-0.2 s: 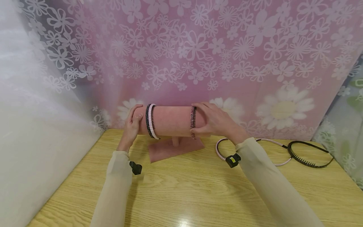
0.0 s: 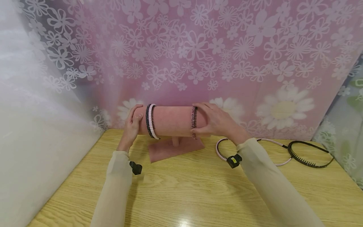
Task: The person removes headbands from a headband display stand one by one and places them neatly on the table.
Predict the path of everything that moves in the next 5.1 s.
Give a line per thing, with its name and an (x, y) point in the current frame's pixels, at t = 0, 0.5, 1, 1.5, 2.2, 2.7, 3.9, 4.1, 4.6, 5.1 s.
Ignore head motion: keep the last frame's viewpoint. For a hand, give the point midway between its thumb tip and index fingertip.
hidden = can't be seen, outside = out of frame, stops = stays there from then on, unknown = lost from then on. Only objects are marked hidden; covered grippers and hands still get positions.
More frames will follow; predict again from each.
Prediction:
dark mauve patterned toothed headband: (195, 120) (196, 120) (200, 120) (202, 120) (207, 120) (207, 119) (218, 119) (223, 122) (236, 131) (250, 141)
right hand: (197, 118) (199, 118) (202, 119) (204, 118) (207, 119) (210, 119) (224, 128) (229, 131) (242, 143) (254, 156)

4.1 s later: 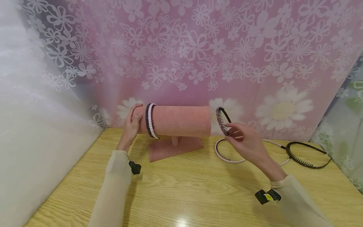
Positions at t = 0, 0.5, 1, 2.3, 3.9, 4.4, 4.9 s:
dark mauve patterned toothed headband: (223, 122) (235, 131) (244, 141) (287, 169) hidden hidden (330, 191)
right hand: (229, 132) (241, 144) (254, 156) (297, 182) unknown

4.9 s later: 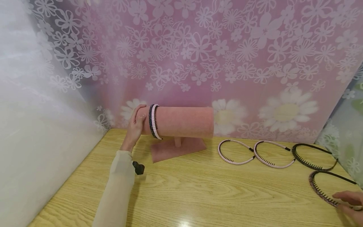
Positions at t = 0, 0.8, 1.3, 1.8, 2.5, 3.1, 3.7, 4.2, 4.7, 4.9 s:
right hand: (338, 201) (314, 172) (300, 166) (281, 159) (266, 149) (252, 143) (238, 136) (229, 132) (219, 127) (216, 126)

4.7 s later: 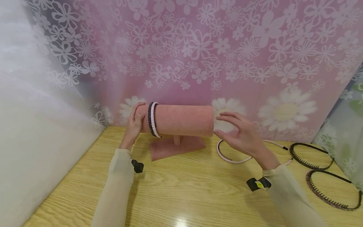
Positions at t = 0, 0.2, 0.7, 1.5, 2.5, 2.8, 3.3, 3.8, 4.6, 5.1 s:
right hand: (220, 126) (217, 125) (206, 119) (188, 116) (168, 111) (163, 108) (159, 106) (157, 112) (160, 113) (160, 114)

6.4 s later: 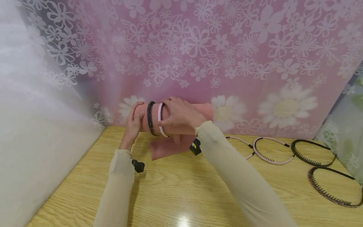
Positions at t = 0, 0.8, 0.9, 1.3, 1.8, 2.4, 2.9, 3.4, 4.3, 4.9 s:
pale pink toothed headband: (161, 118) (165, 118) (165, 118) (168, 118) (171, 118) (173, 118) (177, 119) (181, 119) (188, 119) (191, 119)
right hand: (163, 113) (168, 113) (168, 113) (172, 114) (174, 114) (176, 114) (180, 114) (184, 114) (191, 114) (193, 115)

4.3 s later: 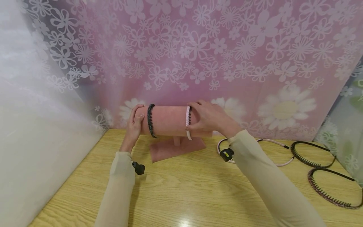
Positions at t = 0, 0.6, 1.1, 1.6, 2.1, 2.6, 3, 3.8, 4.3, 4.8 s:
pale pink toothed headband: (188, 120) (190, 120) (192, 121) (196, 121) (199, 120) (202, 120) (206, 120) stops

